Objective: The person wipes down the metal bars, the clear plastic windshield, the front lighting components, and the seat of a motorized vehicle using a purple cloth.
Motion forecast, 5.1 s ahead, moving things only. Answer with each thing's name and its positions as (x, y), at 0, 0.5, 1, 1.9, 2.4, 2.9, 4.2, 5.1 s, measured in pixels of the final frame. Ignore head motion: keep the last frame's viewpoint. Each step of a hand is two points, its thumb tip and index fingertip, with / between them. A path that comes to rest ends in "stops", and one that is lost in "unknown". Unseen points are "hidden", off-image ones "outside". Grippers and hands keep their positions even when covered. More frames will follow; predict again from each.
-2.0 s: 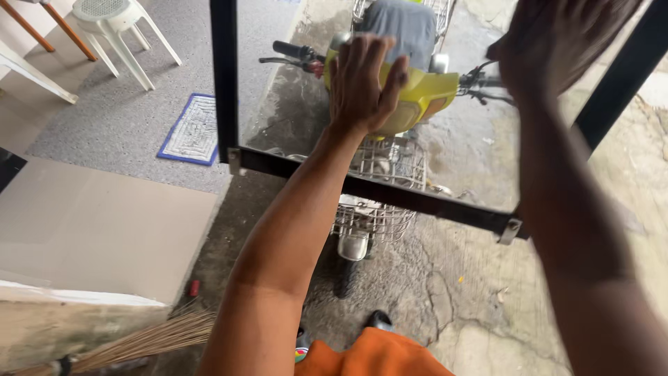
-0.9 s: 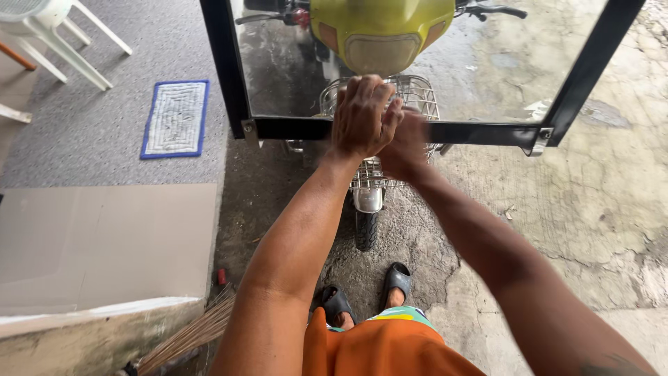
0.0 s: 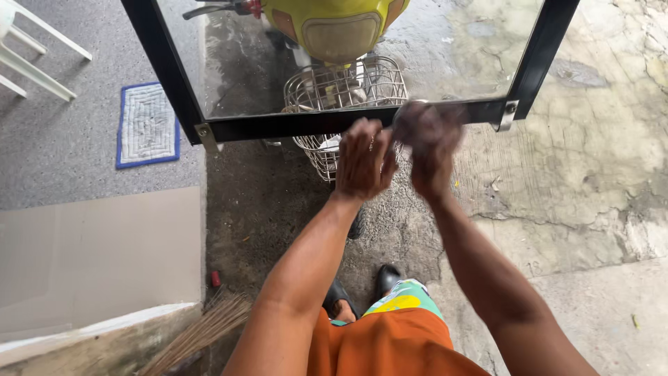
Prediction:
purple cloth: (426, 125) (386, 134) (453, 23) (437, 15) outside outside outside (430, 86)
left hand: (391, 149)/(382, 131) (364, 151)/(349, 121) (375, 44)/(365, 36) outside outside outside outside unknown
right hand: (424, 141)/(413, 127) (384, 129)/(380, 119) (387, 8)/(391, 11) (420, 18)/outside outside (455, 15)/outside outside (398, 70)/(404, 58)

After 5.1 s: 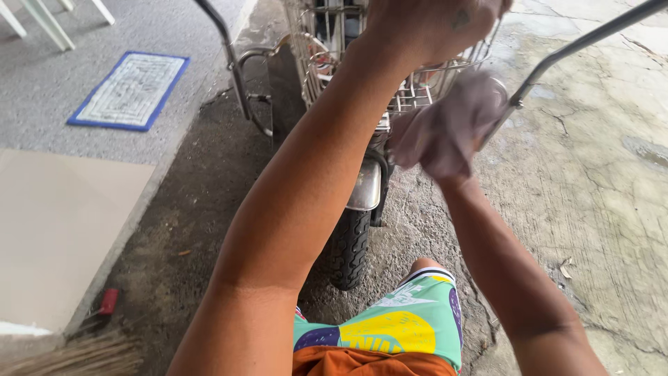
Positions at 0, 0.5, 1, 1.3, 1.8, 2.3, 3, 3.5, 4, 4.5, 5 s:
purple cloth: (449, 125) (382, 145) (359, 70) (327, 101) (312, 50) (307, 61) (367, 168) (339, 190) (334, 193) (330, 170) (307, 135)
right hand: (407, 97)/(418, 83) (381, 178)/(370, 129) (428, 42)/outside (415, 32)/(428, 12) (395, 37)/outside (397, 43)/(415, 10) (389, 163)/(383, 151) (324, 200)/(331, 182) (323, 210)/(328, 193) (333, 177)/(327, 170) (307, 149)/(305, 130)

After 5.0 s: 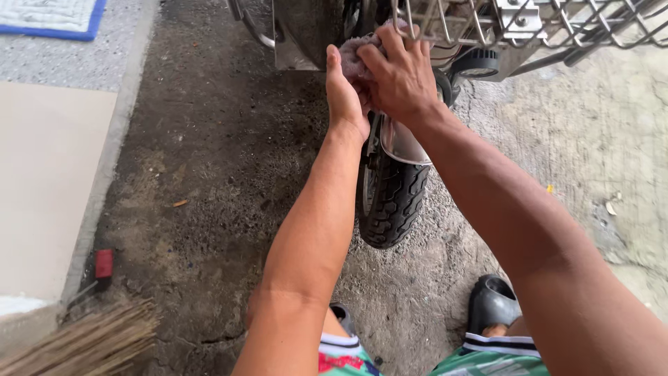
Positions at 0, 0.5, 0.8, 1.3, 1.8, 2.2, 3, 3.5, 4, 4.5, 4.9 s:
purple cloth: (367, 57) (407, 34) (468, 19) (529, 61) (536, 56) (517, 103) (456, 51) (426, 68) (474, 82) (470, 103) (483, 114)
left hand: (329, 52)/(362, 50) (374, 60)/(367, 56) (466, 63)/(449, 59) (489, 53)/(469, 49) (490, 43)/(471, 51) (497, 81)/(485, 75) (539, 112)/(524, 107) (528, 112)/(515, 99) (509, 103)/(496, 101) (498, 119)/(485, 114) (518, 117)/(505, 112)
right hand: (367, 79)/(365, 49) (422, 57)/(431, 19) (456, 50)/(473, 23) (511, 62)/(512, 51) (524, 51)/(525, 49) (507, 116)/(524, 94) (479, 55)/(471, 47) (434, 71)/(424, 63) (465, 70)/(456, 71) (458, 82)/(450, 82) (483, 95)/(475, 92)

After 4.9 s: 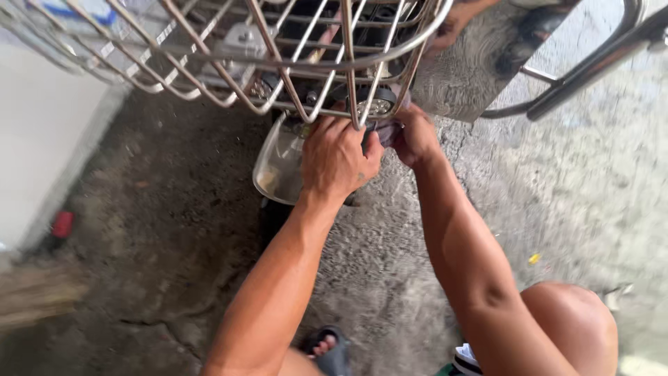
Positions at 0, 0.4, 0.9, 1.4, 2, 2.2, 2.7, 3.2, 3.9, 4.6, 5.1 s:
purple cloth: (388, 132) (417, 2) (396, 4) outside (368, 36) (352, 73) (261, 17) (261, 14) outside outside outside
left hand: (373, 136)/(363, 128) (384, 112)/(372, 101) (358, 105)/(347, 102) (373, 89)/(351, 60) (373, 84)/(370, 66) (337, 70)/(345, 72) (329, 74)/(342, 66) (343, 74)/(355, 68) (348, 77)/(362, 67) (349, 89)/(362, 73) (351, 87)/(357, 65)
right hand: (390, 111)/(381, 105) (391, 58)/(393, 35) (389, 51)/(391, 28) (354, 53)/(339, 16) (378, 68)/(370, 62) (348, 43)/(339, 32) (296, 14)/outside (275, 4)/outside (283, 4)/outside outside (354, 29)/outside

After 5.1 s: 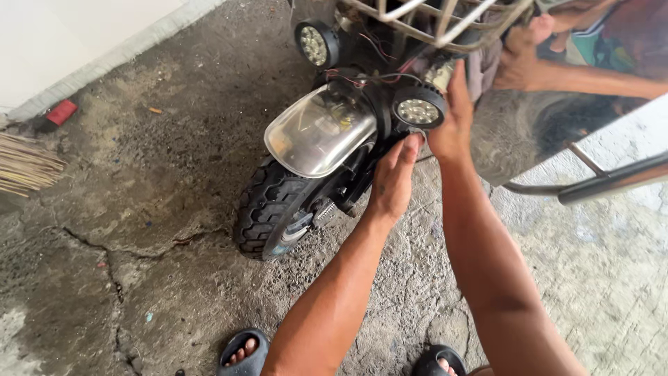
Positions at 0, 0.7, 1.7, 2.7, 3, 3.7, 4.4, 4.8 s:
purple cloth: (475, 71) (528, 64) (483, 127) (492, 151) (433, 193) (425, 174) (479, 182) (466, 115)
left hand: (407, 145)/(418, 132) (418, 148)/(419, 134) (412, 160)/(409, 149) (426, 176)/(413, 150) (434, 175)/(436, 165) (414, 170)/(413, 164) (474, 164)/(455, 145) (495, 118)/(469, 102)
right hand: (430, 102)/(453, 68) (479, 79)/(528, 38) (461, 143)/(472, 110) (455, 166)/(461, 142) (448, 193)/(450, 170) (404, 186)/(422, 176) (549, 206)/(566, 142) (557, 191)/(570, 143)

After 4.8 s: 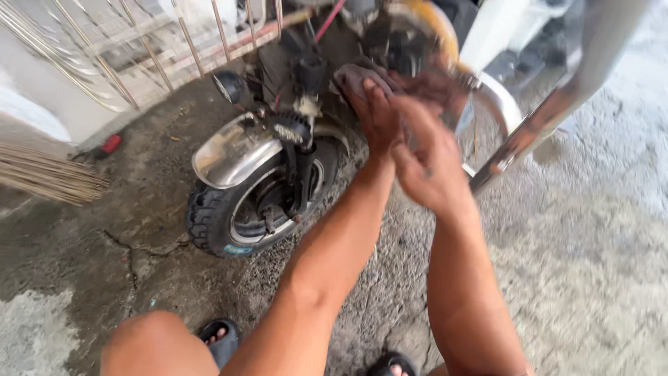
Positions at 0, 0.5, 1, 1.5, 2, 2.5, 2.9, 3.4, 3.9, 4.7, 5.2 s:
purple cloth: (360, 86) (380, 115) (389, 116) (380, 39) (377, 36) (443, 92) (506, 147) (622, 156) outside (649, 98) (553, 157)
left hand: (377, 84)/(371, 75) (394, 107)/(410, 103) (378, 93)/(384, 96) (384, 54)/(370, 40) (388, 44)/(403, 41) (421, 104)/(458, 98) (461, 92)/(515, 90) (574, 121)/(578, 115) outside outside outside
right hand: (404, 142)/(400, 95) (415, 118)/(406, 89) (404, 108)/(397, 86) (385, 96)/(398, 59) (434, 110)/(440, 72) (447, 134)/(448, 94) (495, 134)/(504, 78) (647, 155)/outside outside outside (600, 129)/(596, 117)

